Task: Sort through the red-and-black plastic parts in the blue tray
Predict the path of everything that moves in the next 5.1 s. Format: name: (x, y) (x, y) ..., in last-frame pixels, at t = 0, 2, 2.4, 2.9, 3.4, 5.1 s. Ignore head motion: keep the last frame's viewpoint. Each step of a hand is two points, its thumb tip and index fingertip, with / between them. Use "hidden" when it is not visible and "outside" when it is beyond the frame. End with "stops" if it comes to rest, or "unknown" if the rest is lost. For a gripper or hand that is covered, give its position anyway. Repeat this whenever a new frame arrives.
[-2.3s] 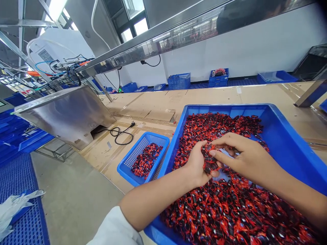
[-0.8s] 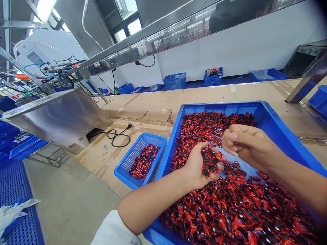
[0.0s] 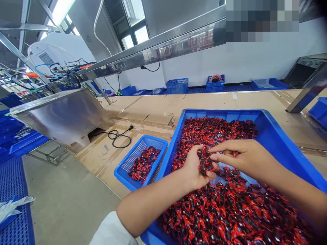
small bunch of red-and-black plastic parts: hidden (242, 148) (235, 158) (227, 170) (230, 158) (234, 154)
left hand: (205, 146)/(211, 152) (204, 149)/(210, 155) (198, 148)/(205, 153) (200, 148)/(206, 153) (203, 147)/(208, 153) (209, 142)/(217, 150)
right hand: (209, 155)/(209, 154) (232, 134)/(232, 149) (206, 172)/(201, 166) (208, 165)/(205, 165) (221, 142)/(220, 158) (213, 150)/(211, 147)

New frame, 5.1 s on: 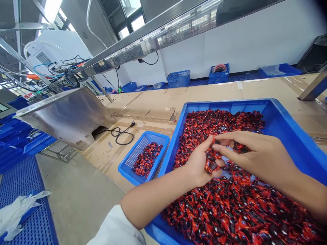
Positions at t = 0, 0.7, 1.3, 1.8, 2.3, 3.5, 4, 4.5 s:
handful of red-and-black plastic parts: (212, 161) hidden hidden (206, 153) (207, 150) (212, 147) (203, 151) (204, 155)

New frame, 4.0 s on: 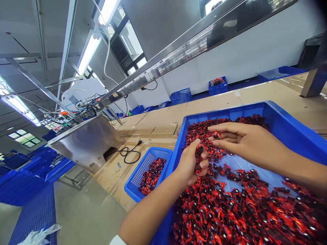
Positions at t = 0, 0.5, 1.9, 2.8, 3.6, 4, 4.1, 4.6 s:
handful of red-and-black plastic parts: (199, 158) (202, 162) (201, 161) (203, 163) (205, 150) (205, 153) (208, 158) (202, 159)
small bunch of red-and-black plastic parts: hidden hidden hidden hidden (231, 146) (232, 154) (233, 157) (235, 160)
left hand: (205, 134)/(203, 149) (207, 136)/(208, 152) (194, 137)/(203, 149) (189, 144)/(211, 164) (216, 148)/(217, 140) (217, 155)/(209, 132) (217, 157)/(207, 133) (212, 161)/(215, 135)
right hand: (211, 141)/(204, 131) (210, 148)/(198, 144) (201, 147)/(214, 161) unknown

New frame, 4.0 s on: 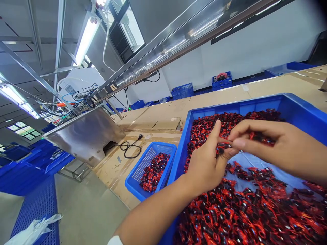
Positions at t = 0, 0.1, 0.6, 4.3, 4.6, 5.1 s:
handful of red-and-black plastic parts: (221, 149) (223, 154) (217, 155) hidden hidden hidden
small bunch of red-and-black plastic parts: (259, 150) (260, 154) (268, 157) hidden hidden hidden
left hand: (238, 152)/(224, 125) (237, 154)/(221, 126) (236, 158)/(232, 128) (240, 130)/(255, 149) (245, 130)/(253, 149) (235, 131)/(238, 135)

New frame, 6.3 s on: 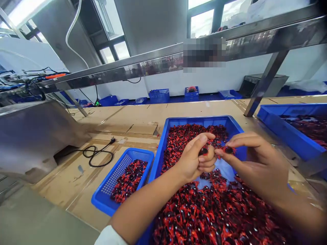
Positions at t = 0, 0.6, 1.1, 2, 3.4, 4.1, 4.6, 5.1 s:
handful of red-and-black plastic parts: (204, 150) (210, 151) hidden hidden (211, 149) (202, 155) hidden hidden
small bunch of red-and-black plastic parts: (230, 150) (224, 153) (234, 154) (261, 157) (232, 154) (232, 148) (229, 151) (226, 154)
left hand: (212, 135)/(215, 141) (210, 134)/(209, 143) (218, 145)/(209, 125) (210, 137)/(206, 151) (208, 141)/(217, 150) (204, 147)/(212, 143) (207, 145)/(209, 138) (235, 199)/(216, 180)
right hand: (219, 151)/(226, 147) (204, 155)/(208, 150) (226, 134)/(225, 142) (227, 149)/(230, 144) (216, 139)/(221, 150) (224, 128)/(225, 146) (206, 149)/(208, 150) (216, 141)/(218, 149)

